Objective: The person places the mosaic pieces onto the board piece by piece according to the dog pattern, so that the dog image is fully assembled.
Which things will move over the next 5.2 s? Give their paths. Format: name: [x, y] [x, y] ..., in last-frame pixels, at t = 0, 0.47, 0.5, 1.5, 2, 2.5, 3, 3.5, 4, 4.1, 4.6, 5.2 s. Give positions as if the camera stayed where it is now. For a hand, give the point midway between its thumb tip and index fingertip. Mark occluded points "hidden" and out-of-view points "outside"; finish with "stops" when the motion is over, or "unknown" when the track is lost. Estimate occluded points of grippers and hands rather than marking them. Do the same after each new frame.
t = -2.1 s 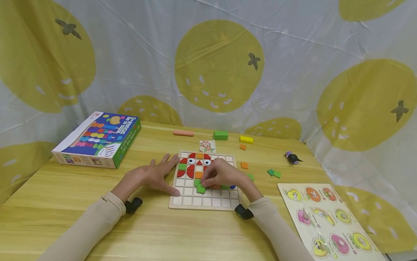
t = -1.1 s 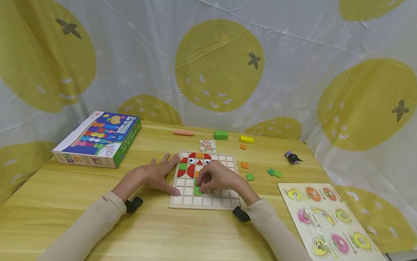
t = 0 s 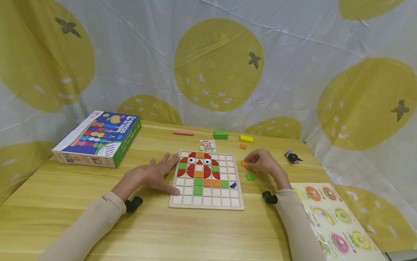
orange square tile: [244, 164] [245, 164] [245, 164] [216, 183] [209, 189] stops
orange square tile: [243, 146] [243, 146] [243, 146] [243, 146] [243, 146] [243, 146] [243, 146] [243, 145] [246, 154] [246, 155] [247, 161] [237, 169]
right hand: [241, 165] [242, 167] [242, 167] [214, 179] [207, 186] [205, 188] [224, 156] [240, 147] [240, 155] [240, 156] [244, 162] [234, 166]

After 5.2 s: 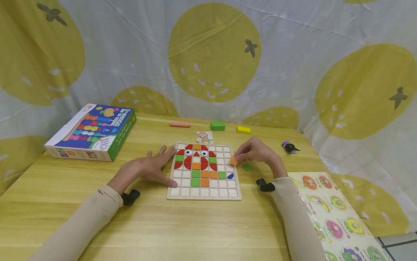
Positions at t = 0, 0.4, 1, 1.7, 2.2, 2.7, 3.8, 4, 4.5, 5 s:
orange square tile: [234, 161] [220, 175] [214, 183] stops
right hand: [231, 158] [217, 172] [210, 180] [236, 162] [246, 167] [246, 168] [218, 175] stops

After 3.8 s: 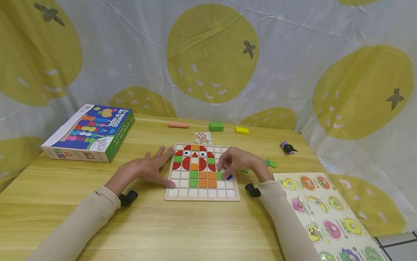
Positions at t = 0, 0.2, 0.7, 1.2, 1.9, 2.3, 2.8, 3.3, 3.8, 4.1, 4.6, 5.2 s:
dark green quarter-circle tile: [267, 162] [267, 162] [267, 162] [267, 162] [267, 162] [267, 162] [267, 162] [267, 162] [267, 162] [267, 162] [266, 162] [234, 168]
right hand: [217, 176] [216, 176] [217, 176] [217, 176] [217, 173] [219, 181] [217, 182] [215, 180] [254, 159] [263, 163] [262, 164] [231, 165]

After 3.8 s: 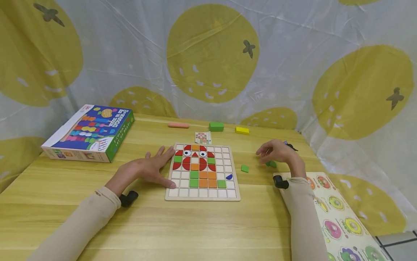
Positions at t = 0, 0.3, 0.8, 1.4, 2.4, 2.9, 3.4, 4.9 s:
dark green quarter-circle tile: [268, 163] [268, 163] [266, 162] [234, 168] [221, 174] stops
right hand: [254, 159] [263, 163] [262, 164] [231, 165] [216, 173] [216, 176] [218, 174] [239, 165]

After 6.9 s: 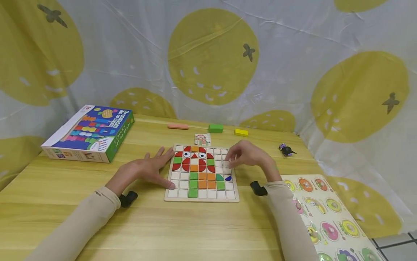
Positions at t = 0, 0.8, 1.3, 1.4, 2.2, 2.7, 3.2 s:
green square tile: [273, 167] [272, 166] [261, 164] [252, 166] [223, 191] [223, 188] hidden
right hand: [224, 166] [269, 167] [256, 165] [247, 165] [218, 188] [218, 186] unknown

